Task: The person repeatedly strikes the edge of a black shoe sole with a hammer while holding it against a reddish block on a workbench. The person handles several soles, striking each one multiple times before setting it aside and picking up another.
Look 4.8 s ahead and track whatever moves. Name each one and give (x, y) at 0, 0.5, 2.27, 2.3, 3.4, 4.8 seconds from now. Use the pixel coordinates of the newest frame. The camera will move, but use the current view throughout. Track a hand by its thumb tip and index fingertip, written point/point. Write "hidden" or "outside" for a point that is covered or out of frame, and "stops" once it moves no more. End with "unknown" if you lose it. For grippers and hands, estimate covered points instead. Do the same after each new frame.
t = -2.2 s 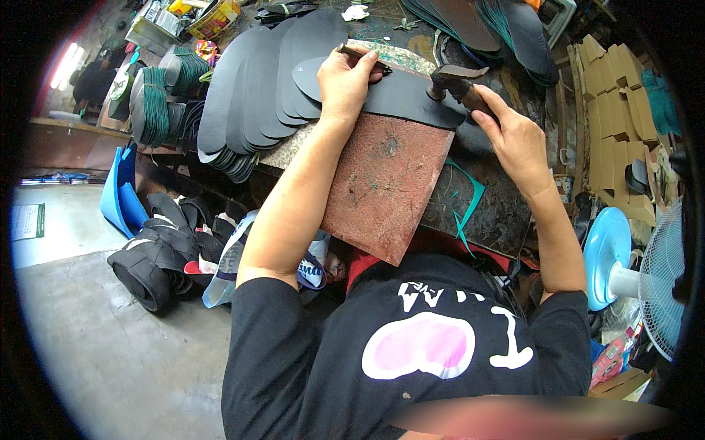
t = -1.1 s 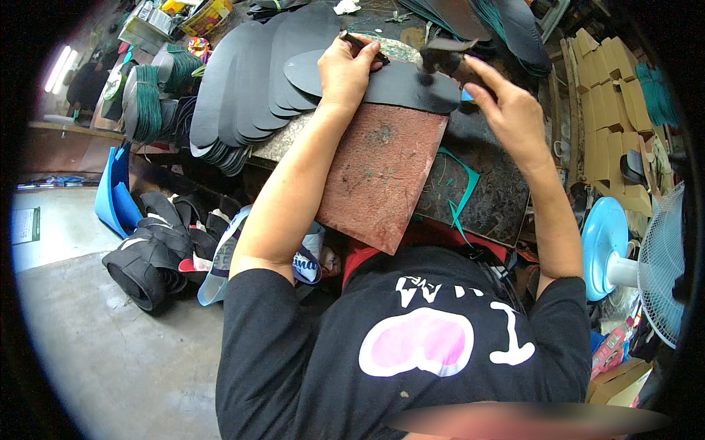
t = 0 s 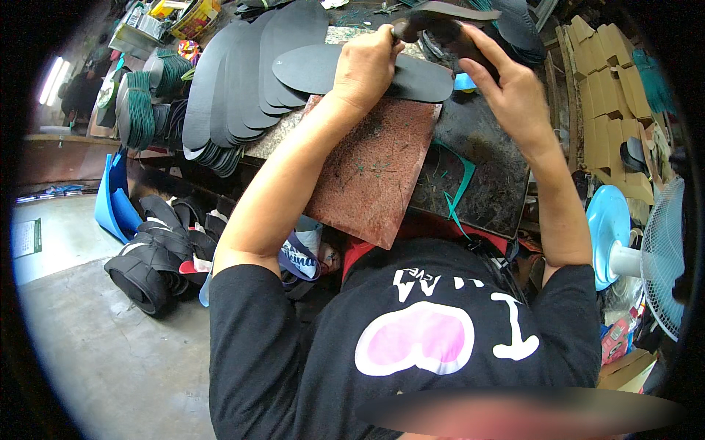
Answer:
claw hammer: (452, 33) (470, 39) (453, 63) (453, 64) (497, 3) (442, 57)
metal hole punch: (394, 35) (371, 37) (338, 29) (342, 29) (363, 35) (336, 16)
left hand: (400, 43)/(388, 37) (383, 35)/(378, 35) (354, 22)/(352, 23) (355, 25)/(353, 25) (378, 36)/(373, 35) (350, 12)/(350, 14)
right hand: (466, 60)/(466, 32) (483, 64)/(479, 32) (468, 86)/(471, 59) (468, 86)/(471, 59) (503, 32)/outside (453, 77)/(456, 51)

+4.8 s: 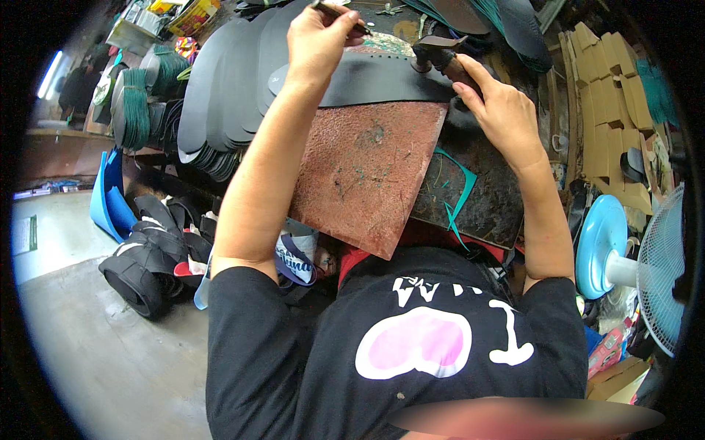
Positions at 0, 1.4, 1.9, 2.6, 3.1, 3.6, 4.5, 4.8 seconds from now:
claw hammer: (447, 63) (441, 54) (447, 33) (451, 44) (455, 36) (520, 9) (460, 33) (480, 34)
metal hole punch: (339, 16) (339, 41) (344, 31) (346, 40) (345, 35) (361, 30) (386, 30) (373, 32)
left hand: (354, 13)/(354, 15) (349, 35)/(346, 36) (360, 36)/(353, 35) (357, 34)/(355, 34) (358, 30)/(357, 36) (380, 36)/(370, 33) (395, 38)/(384, 33) (385, 29)/(383, 32)
right hand: (457, 84)/(462, 57) (452, 70)/(452, 41) (459, 55)/(460, 24) (461, 64)/(463, 34) (466, 61)/(470, 33) (505, 37)/outside (470, 63)/(473, 28) (492, 65)/(495, 29)

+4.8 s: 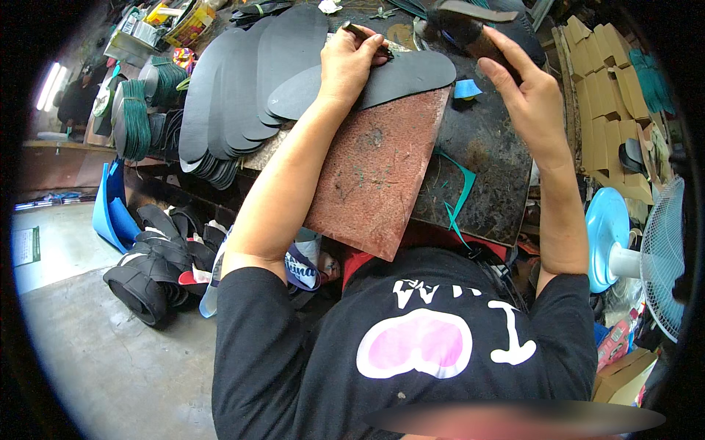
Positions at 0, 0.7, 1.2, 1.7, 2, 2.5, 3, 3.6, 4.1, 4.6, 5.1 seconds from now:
claw hammer: (471, 34) (455, 37) (469, 76) (475, 62) (484, 42) (452, 80) (500, 10) (451, 69) (453, 78) (517, 37) (463, 71)
metal hole punch: (367, 37) (333, 27) (325, 23) (378, 53) (415, 54) (323, 38) (342, 54) (350, 54) (351, 52) (366, 50) (368, 53)
left hand: (378, 34)/(377, 36) (339, 20)/(342, 22) (338, 20)/(336, 22) (391, 53)/(388, 51) (420, 65)/(407, 58) (334, 32)/(334, 32) (358, 52)/(351, 50) (360, 49)/(356, 48) (360, 43)/(358, 44) (383, 57)/(375, 49) (379, 53)/(375, 51)
right hand: (485, 64)/(486, 28) (461, 48)/(465, 49) (477, 96)/(482, 81) (492, 90)/(494, 60) (499, 80)/(504, 42) (462, 103)/(466, 77) (507, 58)/(504, 15) (459, 90)/(460, 64) (460, 98)/(464, 71) (518, 79)/(525, 30) (469, 94)/(475, 67)

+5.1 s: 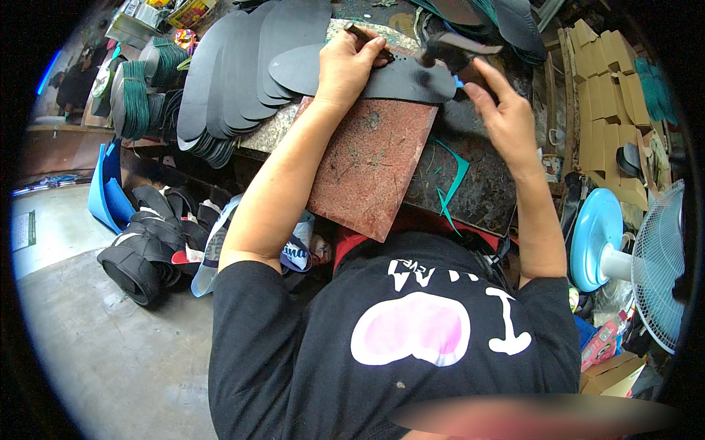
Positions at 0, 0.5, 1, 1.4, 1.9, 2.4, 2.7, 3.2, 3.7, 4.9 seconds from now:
claw hammer: (462, 62) (453, 59) (450, 54) (451, 37) (484, 24) (451, 59) (538, 30) (445, 57) (511, 26) (442, 55)
metal hole punch: (369, 40) (376, 39) (346, 40) (374, 39) (358, 35) (360, 38) (373, 33) (342, 33) (378, 36) (343, 35)
left hand: (379, 40)/(376, 38) (387, 35)/(381, 35) (358, 36)/(352, 36) (383, 41)/(370, 35) (373, 40)/(367, 37) (370, 32)/(367, 34) (390, 43)/(380, 39) (355, 26)/(355, 27) (387, 43)/(376, 36) (358, 27)/(357, 28)
right hand: (467, 84)/(474, 58) (460, 78)/(465, 56) (456, 72)/(460, 50) (451, 60)/(453, 30) (496, 58)/(498, 21) (458, 78)/(463, 55) (525, 55)/(526, 13) (453, 78)/(457, 56) (488, 52)/(497, 5) (449, 74)/(454, 50)

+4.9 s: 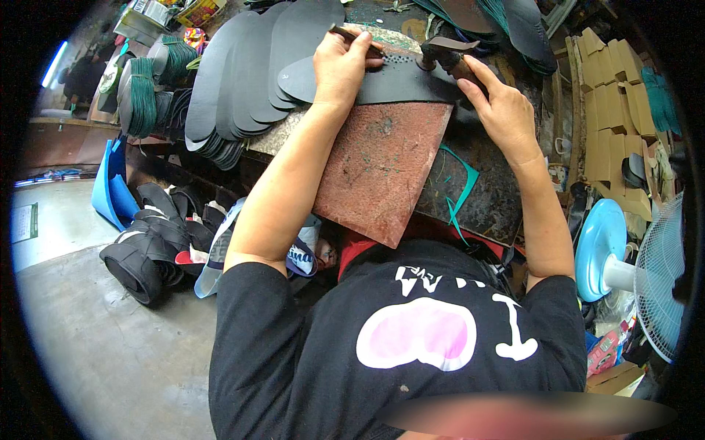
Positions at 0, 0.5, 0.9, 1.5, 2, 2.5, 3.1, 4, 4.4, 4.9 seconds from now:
claw hammer: (454, 63) (504, 32) (529, 133) (525, 141) (521, 148) (512, 139) (510, 135) hidden hidden hidden
metal hole punch: (356, 40) (391, 41) (358, 41) (294, 23) (365, 41) (483, 70) (429, 8) (357, 34) (363, 38) (266, 32)
black shoe sole: (371, 79) (376, 77) (377, 76) (513, 8) (531, 37) (527, 31) stops
black shoe sole: (301, 44) (301, 44) (301, 44) (301, 44) (301, 44) (301, 44) (301, 44) (301, 44) (298, 32) (368, 37)
left hand: (371, 32)/(369, 33) (403, 50)/(391, 42) (368, 32)/(368, 35) (296, 12)/(299, 15) (392, 42)/(386, 36) (480, 87)/(476, 75) (447, 19)/(445, 19) (374, 37)/(366, 33) (378, 35)/(370, 31) (280, 18)/(277, 21)
right hand: (461, 83)/(466, 58) (479, 57)/(482, 19) (534, 151)/(543, 125) (487, 31)/(465, 15) (473, 43)/(477, 36) (504, 136)/(513, 120) (506, 135)/(512, 121) (298, 67)/(303, 54) (296, 80)/(307, 75) (432, 61)/(417, 51)

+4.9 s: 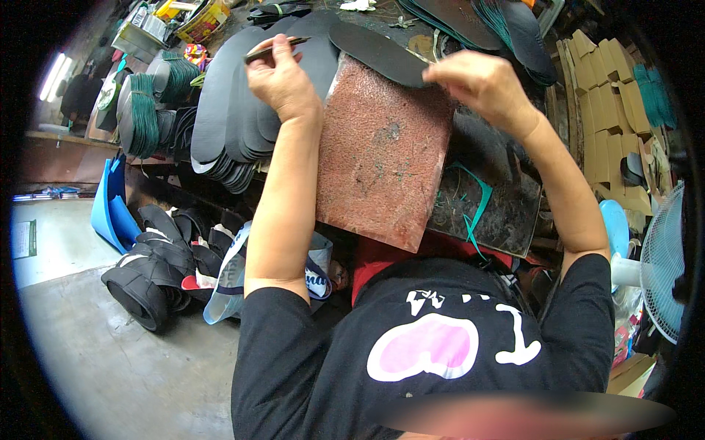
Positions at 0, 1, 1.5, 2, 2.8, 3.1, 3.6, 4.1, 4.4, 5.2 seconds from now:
claw hammer: hidden hidden (539, 161) (537, 26) (489, 15) (450, 52) (521, 22) (449, 56) (505, 27) (535, 36)
metal hole punch: (275, 48) (342, 51) (357, 38) (377, 36) (380, 36) (371, 42) (395, 38) (382, 43) (409, 41) (418, 43)
black shoe sole: (383, 55) (377, 77) stops
left hand: (290, 33)/(286, 37) (353, 43)/(347, 46) (369, 33)/(363, 34) (390, 43)/(381, 38) (397, 45)/(386, 41) (384, 37)/(379, 37) (406, 48)/(394, 40) (392, 40)/(389, 42) (419, 52)/(408, 48) (426, 53)/(414, 46)
right hand: (445, 79)/(431, 69) (441, 108)/(433, 87) (533, 165)/(538, 148) (519, 50)/(511, 27) (473, 39)/(475, 25) (452, 63)/(461, 56) (493, 35)/(495, 22) (453, 63)/(464, 59) (484, 37)/(486, 23) (500, 42)/(500, 25)

